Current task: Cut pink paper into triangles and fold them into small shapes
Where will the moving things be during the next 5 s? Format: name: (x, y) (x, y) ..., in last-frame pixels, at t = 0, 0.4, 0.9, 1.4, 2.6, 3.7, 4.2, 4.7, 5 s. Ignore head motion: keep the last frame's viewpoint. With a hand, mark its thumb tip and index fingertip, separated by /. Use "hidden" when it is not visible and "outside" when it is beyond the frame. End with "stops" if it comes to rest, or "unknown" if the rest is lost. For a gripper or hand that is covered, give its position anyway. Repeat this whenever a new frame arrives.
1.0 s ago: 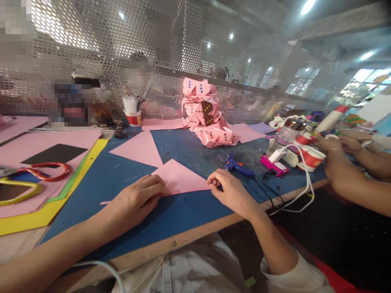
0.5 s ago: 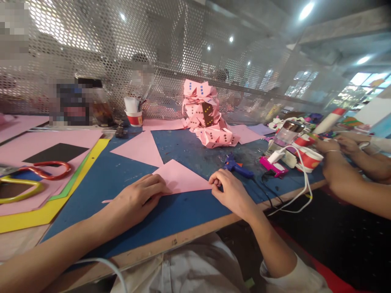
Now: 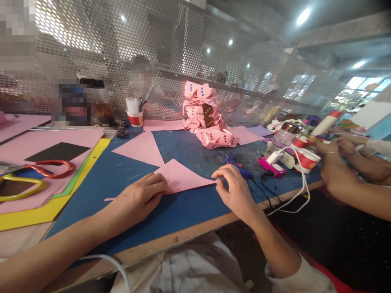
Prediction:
left hand: (161, 190)/(170, 195) (160, 191)/(172, 195) (165, 190)/(169, 193) (166, 188)/(167, 192) (166, 189)/(167, 190) (169, 189)/(169, 190) stops
right hand: (220, 180)/(213, 179) (179, 187)/(182, 189) (180, 190)/(182, 191) (180, 189)/(181, 190) (180, 189)/(182, 189) (199, 186)/(200, 187) (210, 186)/(210, 186) (215, 185)/(209, 183) (217, 185)/(210, 183)

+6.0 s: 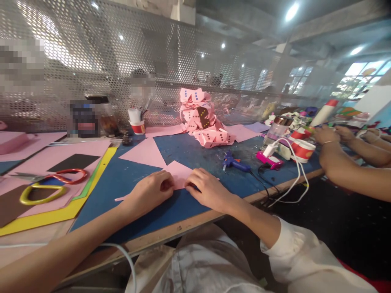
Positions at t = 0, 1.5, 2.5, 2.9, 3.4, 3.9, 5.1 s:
left hand: (169, 187)/(170, 187) (165, 189)/(168, 189) (161, 189)/(161, 190) (159, 190)/(159, 190) (156, 191)/(156, 191) (142, 195)/(142, 194) (129, 197)/(128, 197)

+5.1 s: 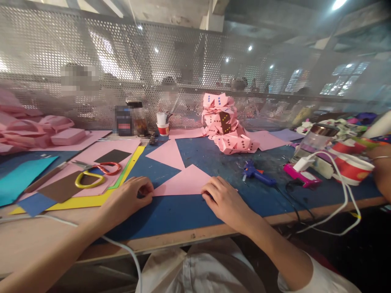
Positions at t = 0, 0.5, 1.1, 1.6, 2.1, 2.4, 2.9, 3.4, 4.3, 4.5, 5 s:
left hand: (151, 194)/(150, 193) (144, 195)/(144, 194) (144, 187)/(143, 188) (167, 189)/(166, 192) (166, 188)/(165, 193) (166, 188)/(165, 193) (168, 190)/(166, 192) (180, 189)/(178, 192) (182, 192)/(177, 194) (182, 192)/(177, 194) (181, 191)/(175, 191)

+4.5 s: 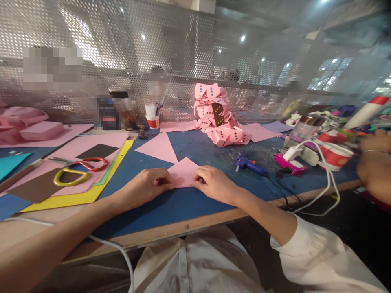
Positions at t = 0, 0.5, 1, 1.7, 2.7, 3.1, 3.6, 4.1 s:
right hand: (193, 183)/(197, 184) (193, 184)/(198, 183) (196, 183)/(200, 183) (202, 183)/(206, 183) (209, 182)/(215, 183) (214, 180)/(218, 183) (216, 180)/(219, 183) (217, 180)/(221, 182)

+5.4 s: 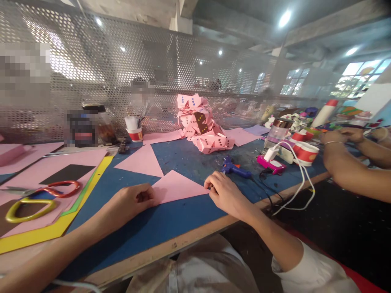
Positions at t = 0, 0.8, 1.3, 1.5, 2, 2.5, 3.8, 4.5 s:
pink paper triangle: (175, 189) (172, 189) (172, 190) (171, 190) (171, 190) (171, 190) (173, 187) (162, 128)
left hand: (157, 199)/(151, 202) (147, 205)/(142, 206) (136, 208)/(132, 210) (129, 207)/(127, 211) (126, 206)/(124, 211) (142, 207)/(141, 206) (168, 197)/(163, 201) (155, 145)/(152, 148)
right hand: (215, 189)/(208, 190) (215, 189)/(208, 189) (215, 189)/(208, 189) (215, 189)/(208, 189) (215, 189)/(208, 189) (215, 188)/(208, 190) (200, 190)/(202, 191) (193, 141)/(194, 144)

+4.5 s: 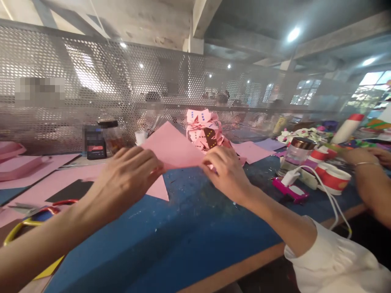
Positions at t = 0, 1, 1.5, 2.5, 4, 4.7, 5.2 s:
pink paper triangle: (171, 151) (174, 193) (175, 196) stops
left hand: (163, 171)/(159, 172) (166, 206)/(164, 211) (169, 208)/(165, 215) (171, 209)/(162, 214) (169, 209)/(162, 215) (166, 210)/(161, 215) (165, 210)/(160, 216)
right hand: (203, 166)/(204, 168) (189, 201)/(192, 205) (185, 208)/(190, 207) (186, 207)/(189, 207) (180, 209)/(183, 206) (185, 207)/(186, 206) (188, 207)/(188, 206)

